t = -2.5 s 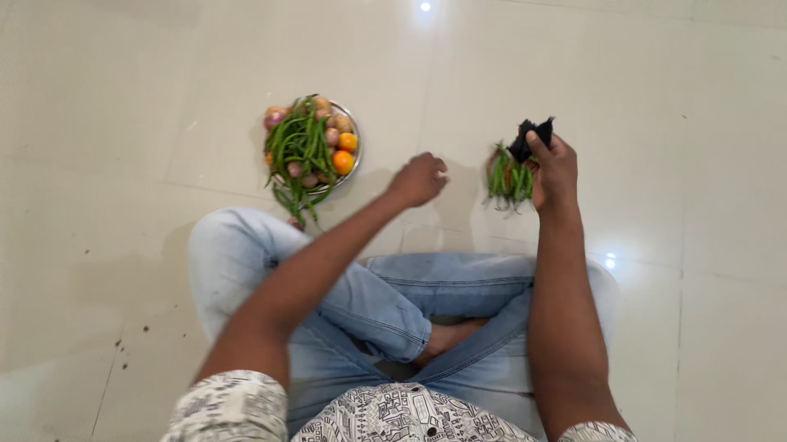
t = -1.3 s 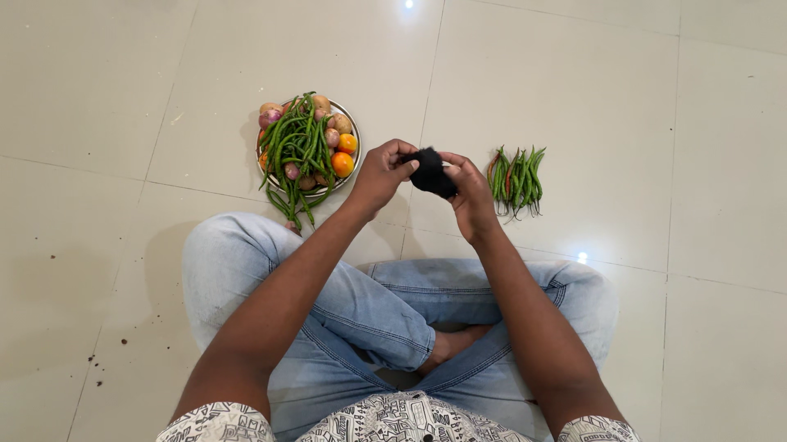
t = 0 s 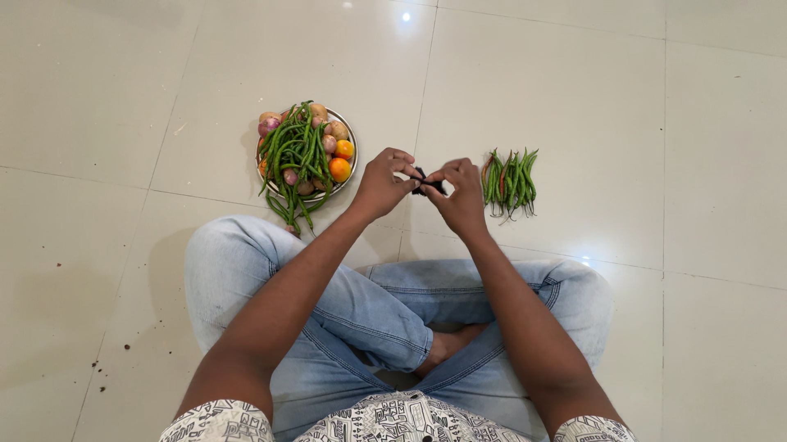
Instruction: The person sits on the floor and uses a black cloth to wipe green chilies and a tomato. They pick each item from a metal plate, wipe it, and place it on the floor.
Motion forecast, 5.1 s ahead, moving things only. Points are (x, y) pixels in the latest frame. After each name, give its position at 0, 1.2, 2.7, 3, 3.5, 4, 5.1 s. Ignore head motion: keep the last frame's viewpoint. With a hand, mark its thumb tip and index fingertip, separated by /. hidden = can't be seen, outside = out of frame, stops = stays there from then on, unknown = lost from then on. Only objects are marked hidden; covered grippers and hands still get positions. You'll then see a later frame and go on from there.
black cloth: (427, 183) (444, 188) (449, 177) (431, 172) (428, 175) (432, 179) (462, 167)
green chili: hidden hidden (425, 151) (430, 149) (440, 159) (441, 158) (447, 180)
left hand: (415, 183)/(417, 177) (307, 129)/(306, 128) (422, 174)/(428, 163) (425, 176)/(410, 157) (431, 185)/(412, 162) (429, 192)/(413, 167) (428, 201)/(425, 186)
right hand: (425, 188)/(433, 180) (439, 180)/(440, 177) (450, 166)/(449, 163) (453, 174)/(433, 156) (432, 179)/(435, 157) (433, 180)/(434, 163) (462, 161)/(468, 151)

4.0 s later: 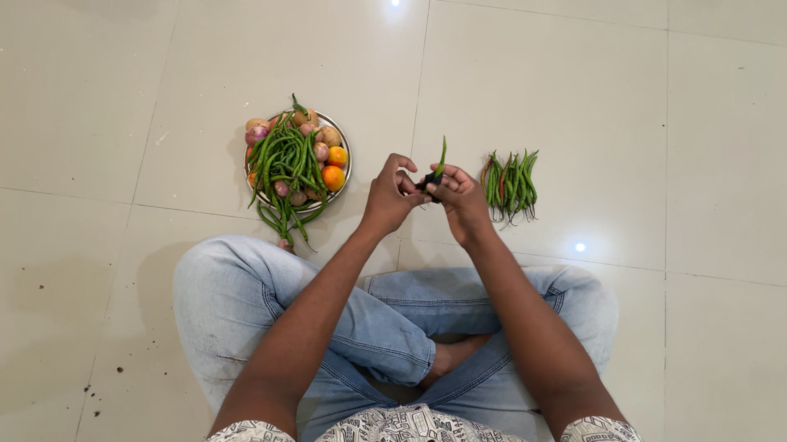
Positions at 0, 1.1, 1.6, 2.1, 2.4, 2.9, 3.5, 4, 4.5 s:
black cloth: (432, 184) (462, 172) (436, 173) (426, 189) (437, 180) (432, 182) (439, 175) stops
green chili: (440, 163) (447, 185) (440, 161) (430, 163) (441, 175) (441, 166) (434, 184) (436, 183) (443, 170)
left hand: (429, 197)/(412, 172) (427, 207)/(424, 192) (423, 191)/(422, 183) (425, 195)/(412, 188) (429, 205)/(414, 191) (425, 198)/(418, 190) (426, 202)/(414, 186) (428, 204)/(415, 186) (425, 196)/(420, 192)
right hand: (433, 186)/(433, 168) (462, 166)/(468, 155) (435, 183)/(445, 170) (427, 188)/(441, 174) (446, 175)/(460, 162) (436, 179)/(445, 162) (446, 175)/(452, 161) (450, 171)/(451, 166) (446, 172)/(446, 165)

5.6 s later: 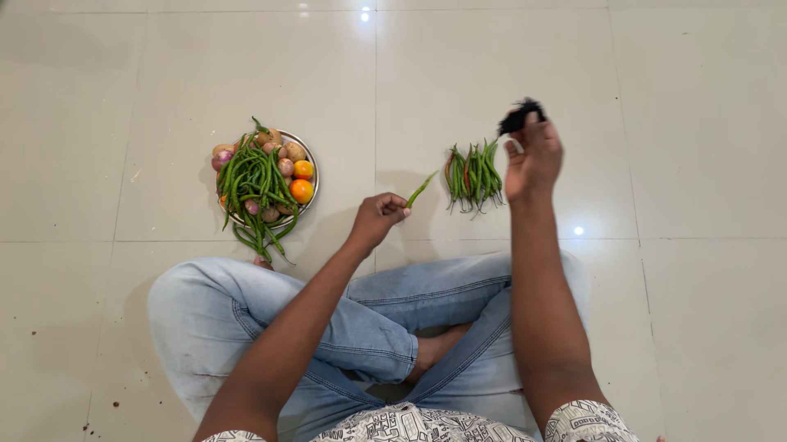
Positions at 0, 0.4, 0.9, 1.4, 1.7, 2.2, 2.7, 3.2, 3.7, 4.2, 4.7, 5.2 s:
black cloth: (521, 118) (536, 118) (527, 121) (476, 146) (463, 154) (457, 158) (454, 164) (443, 167) (428, 170) (398, 163) (394, 161) (409, 162)
yellow-orange tomato: (301, 190) (301, 190) (301, 190) (301, 190) (301, 190) (309, 181) (318, 169) (329, 155) (396, 175) (402, 181) (397, 180) (403, 179)
left hand: (408, 212)/(407, 208) (460, 194)/(451, 190) (430, 193)/(420, 197) (252, 143)/(250, 146) (297, 151)/(302, 150) (326, 179)/(324, 175) (328, 186)/(328, 176) (315, 154)/(328, 144) (390, 176)/(392, 164) (399, 189)/(400, 168) (397, 183)/(400, 170) (394, 180)/(405, 184)
right hand: (535, 117)/(530, 116) (547, 114)/(544, 126) (538, 118)/(535, 119) (482, 142)/(477, 137) (468, 149)/(463, 141) (475, 151)/(457, 140) (482, 143)/(452, 145) (450, 159)/(443, 149) (429, 168)/(427, 155) (397, 199)/(401, 156) (400, 193)/(395, 166) (403, 191)/(409, 157)

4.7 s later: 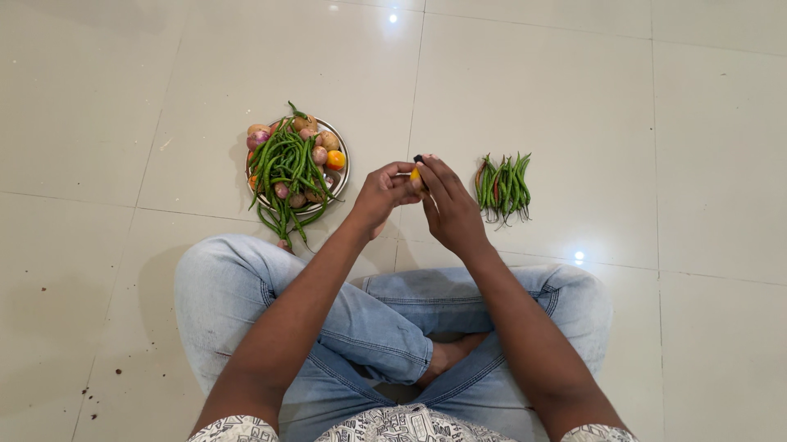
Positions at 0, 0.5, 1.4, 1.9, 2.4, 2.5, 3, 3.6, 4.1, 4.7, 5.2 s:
black cloth: (419, 160) (433, 163) (415, 164) (420, 170) (418, 166) (419, 168) (418, 165) (420, 165) (427, 166) (431, 191) (432, 188)
left hand: (418, 182)/(422, 171) (415, 179)/(425, 185) (409, 168)/(414, 180) (424, 196)/(414, 171) (426, 187)/(423, 176) (428, 194)/(422, 175) (421, 182)/(421, 178) (421, 180)/(427, 182) (429, 189)/(428, 174) (424, 184)/(425, 160) (421, 183)/(417, 164)
right hand: (421, 192)/(420, 164) (423, 191)/(435, 157) (417, 194)/(417, 167) (419, 202)/(421, 162) (421, 200)/(421, 166) (421, 201)/(420, 166) (418, 200)/(422, 165) stops

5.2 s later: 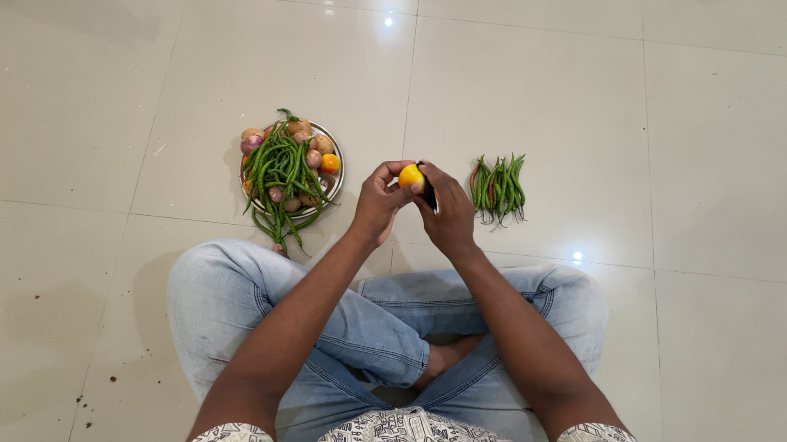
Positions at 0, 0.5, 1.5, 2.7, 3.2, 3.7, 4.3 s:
black cloth: (428, 190) (420, 164) (413, 164) (426, 178) (417, 166) stops

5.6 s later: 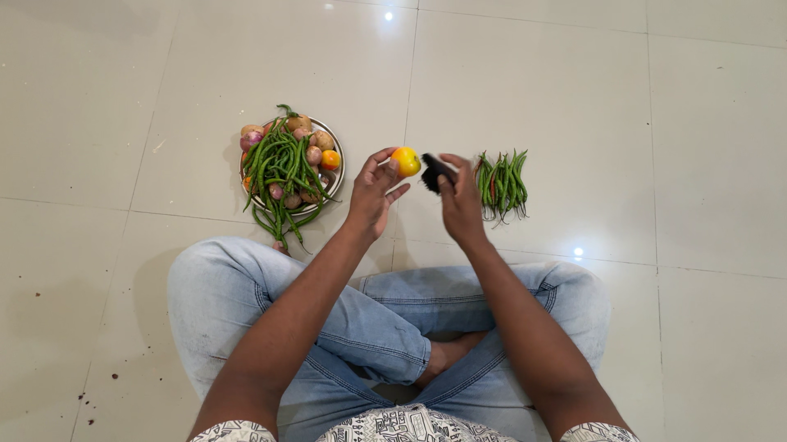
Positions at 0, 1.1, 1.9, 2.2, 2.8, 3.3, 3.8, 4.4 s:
black cloth: (437, 173) (421, 163) (418, 159) (423, 162) (431, 168) (429, 176) (421, 177) (432, 179)
yellow-orange tomato: (405, 162) (414, 175) (420, 180) (425, 180) (426, 179) (414, 172) (410, 171) (422, 181)
left hand: (394, 162)/(396, 153) (413, 176)/(413, 167) (416, 179)/(418, 175) (420, 186)/(417, 169) (418, 185)/(420, 172) (416, 183)/(405, 168) (410, 174)/(409, 166) (417, 184)/(416, 173)
right hand: (442, 178)/(444, 159) (416, 188)/(424, 159) (416, 193)/(421, 162) (421, 195)/(425, 159) (417, 197)/(430, 156) (417, 193)/(429, 157) (423, 189)/(422, 166) (416, 193)/(428, 157)

